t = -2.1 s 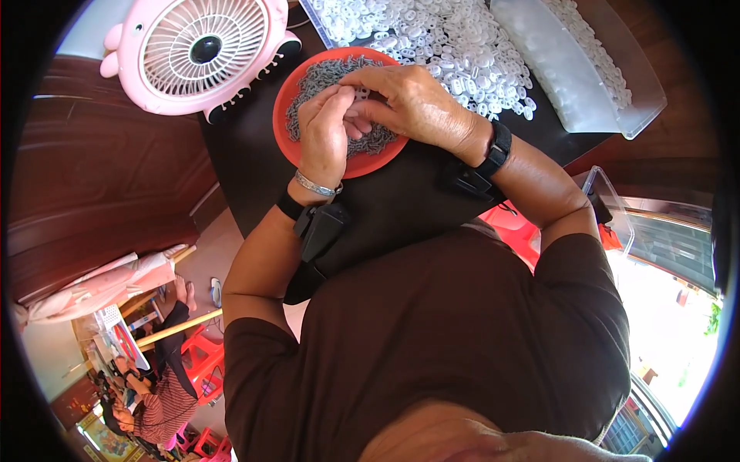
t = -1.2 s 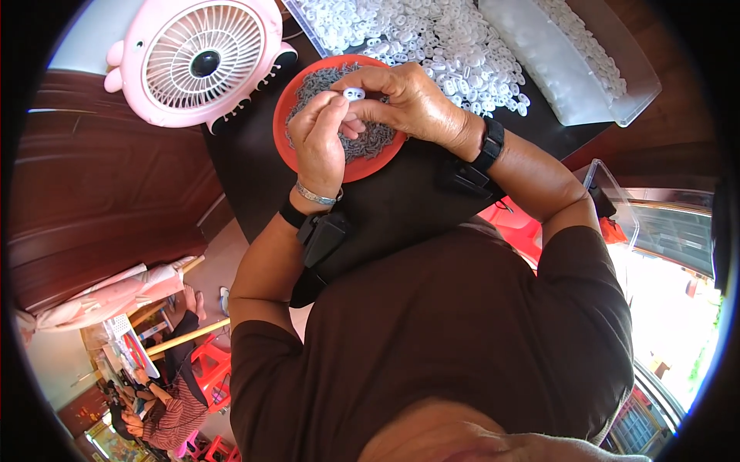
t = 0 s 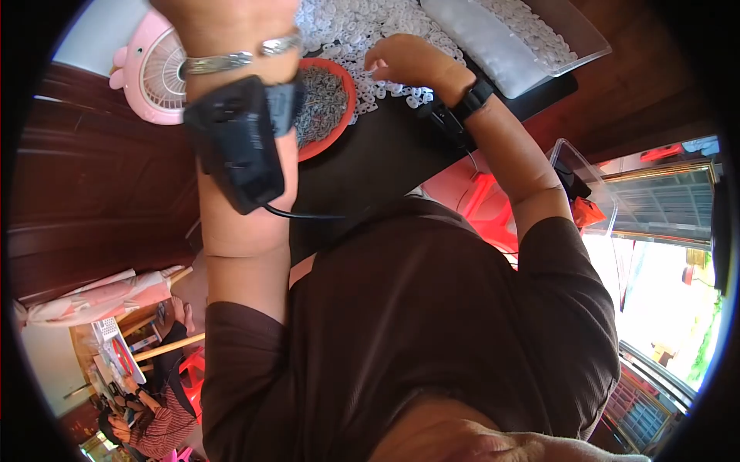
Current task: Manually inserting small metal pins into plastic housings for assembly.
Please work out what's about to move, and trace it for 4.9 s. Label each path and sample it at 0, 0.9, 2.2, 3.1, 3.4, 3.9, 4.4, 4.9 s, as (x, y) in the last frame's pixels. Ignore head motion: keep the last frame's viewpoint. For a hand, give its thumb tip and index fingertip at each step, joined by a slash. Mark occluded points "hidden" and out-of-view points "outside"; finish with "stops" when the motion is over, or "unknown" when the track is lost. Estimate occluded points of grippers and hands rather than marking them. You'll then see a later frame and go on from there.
right hand: (377, 71)/(371, 66) (383, 85)/(383, 85) (385, 94)/(390, 87) (301, 110)/(313, 102) (318, 93)/(319, 84) (313, 96)/(313, 90) (313, 94)/(314, 86) (313, 99)/(315, 92)

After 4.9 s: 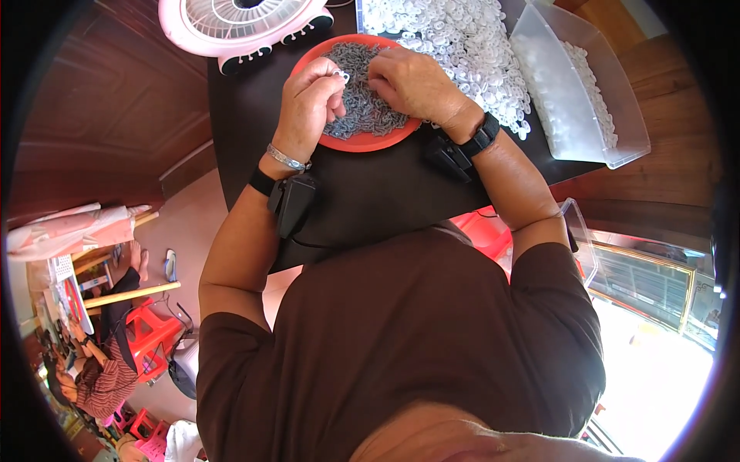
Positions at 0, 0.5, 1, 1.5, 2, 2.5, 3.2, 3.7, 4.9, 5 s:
white two-hole plastic insert: (342, 77) (340, 75) (344, 77) (348, 79) (361, 87) (361, 89) (355, 81) (354, 81) (361, 90) (361, 91)
right hand: (375, 82)/(379, 76) (368, 108)/(368, 99) (367, 103)/(368, 97) (372, 68)/(365, 72) (364, 72)/(358, 79) (365, 74)/(359, 83) (417, 30)/(419, 25) (418, 37)/(416, 32) (377, 73)/(363, 65) (376, 75)/(362, 66)

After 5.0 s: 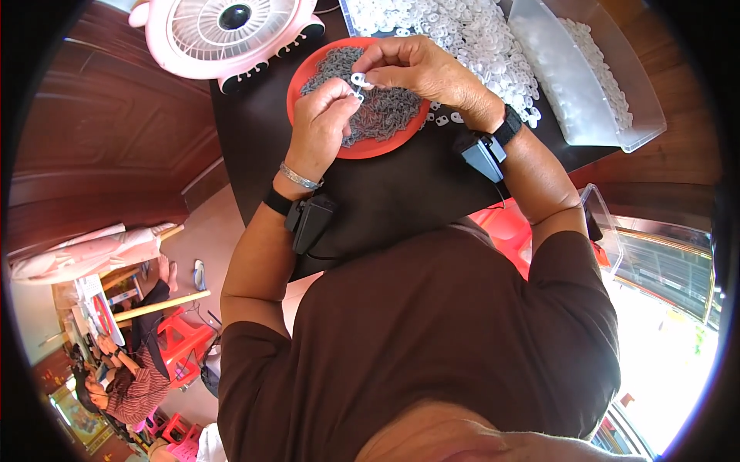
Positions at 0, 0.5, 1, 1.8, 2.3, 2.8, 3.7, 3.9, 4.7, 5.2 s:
white oval plastic housing: (361, 81) (358, 87) (350, 90) (351, 93) (350, 94) (349, 96) (348, 96) (352, 88) hidden hidden
left hand: (356, 99)/(353, 110) (353, 101)/(352, 111) (349, 95)/(356, 105) (335, 91)/(351, 100) (337, 93)/(356, 106) (334, 91)/(349, 102) (332, 87)/(351, 99) (328, 90)/(347, 102) (346, 93)/(356, 107) (350, 93)/(357, 108)
right hand: (369, 80)/(355, 72) (365, 86)/(355, 80) (363, 107)/(348, 86) (354, 109)/(344, 88) (350, 113)/(345, 92) (349, 113)/(350, 91) (349, 120)/(344, 92) (354, 102)/(351, 77) (443, 37)/(437, 39) (420, 42)/(418, 43)

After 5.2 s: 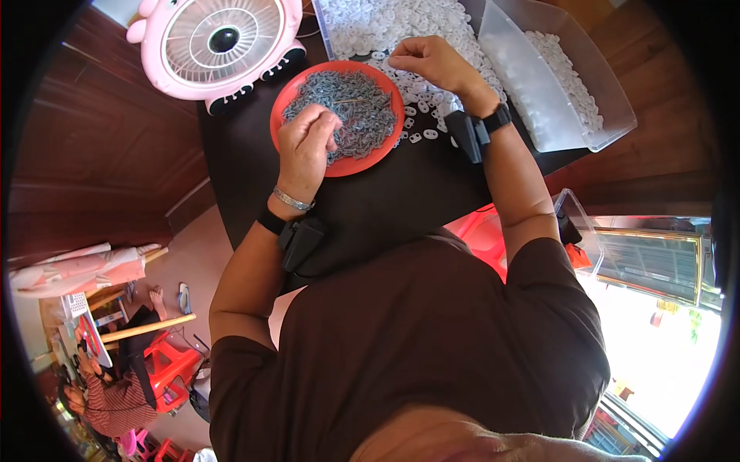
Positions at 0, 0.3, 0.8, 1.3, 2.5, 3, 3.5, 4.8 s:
white two-hole plastic insert: hidden (348, 97) (344, 117) (326, 110) (322, 112) (324, 112) (325, 112) (340, 121)
left hand: (330, 113)/(337, 127) (336, 112)/(341, 118) (341, 116)/(344, 128) (323, 112)/(326, 125) (316, 112)/(318, 127) (317, 112)/(320, 126) (318, 111)/(321, 126) (336, 123)/(339, 132)
right hand: (396, 63)/(394, 64) (357, 96)/(351, 98) (345, 113)/(347, 112) (363, 137)/(364, 129) (353, 140)/(351, 129) (353, 131)/(354, 122) (349, 129)/(352, 121) (335, 109)/(344, 118)

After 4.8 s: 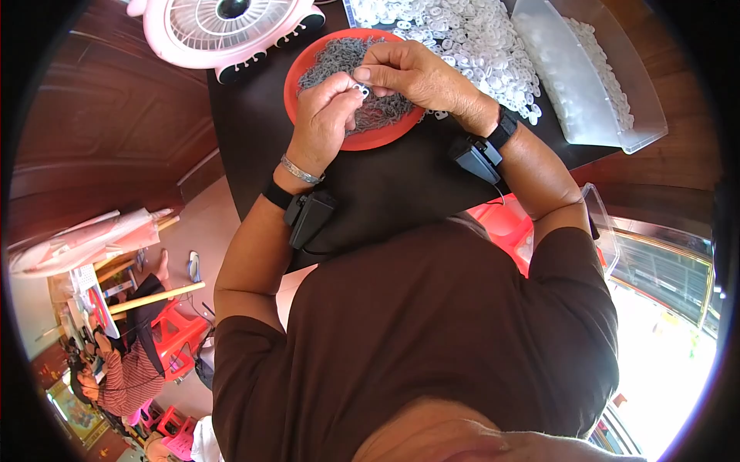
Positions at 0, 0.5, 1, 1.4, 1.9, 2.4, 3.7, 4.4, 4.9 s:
white two-hole plastic insert: (362, 90) (364, 91) (363, 87) (363, 93) (369, 102) (352, 82) (353, 77) (347, 75) (354, 79)
left hand: (357, 93)/(360, 102) (360, 94)/(359, 106) (359, 85)/(356, 104) (361, 91)/(355, 108) (364, 99)/(356, 116) (348, 81)/(348, 99) (351, 79)/(357, 92) (340, 79)/(353, 87) (350, 81)/(357, 92)
right hand: (356, 77)/(366, 88) (356, 77)/(378, 87) (374, 69)/(375, 78) (373, 86)/(380, 90) (372, 92)/(381, 96) (414, 32)/(406, 24) (369, 53)/(359, 53) (366, 67)/(359, 64) (376, 56)/(369, 53)

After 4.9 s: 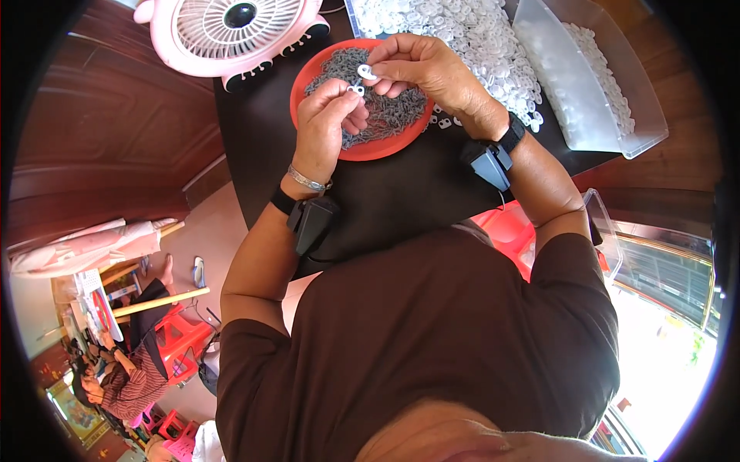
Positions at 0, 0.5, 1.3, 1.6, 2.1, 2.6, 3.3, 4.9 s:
white oval plastic housing: (367, 73) (367, 77) (358, 88) (353, 86) (361, 82) (357, 88) (356, 92) (357, 100)
right hand: (379, 67)/(372, 64) (376, 73)/(369, 69) (369, 92)/(363, 82) (368, 103)/(357, 83) (370, 78)/(362, 76) (370, 84)/(362, 79) (364, 113)/(355, 92) (361, 121)/(348, 91)

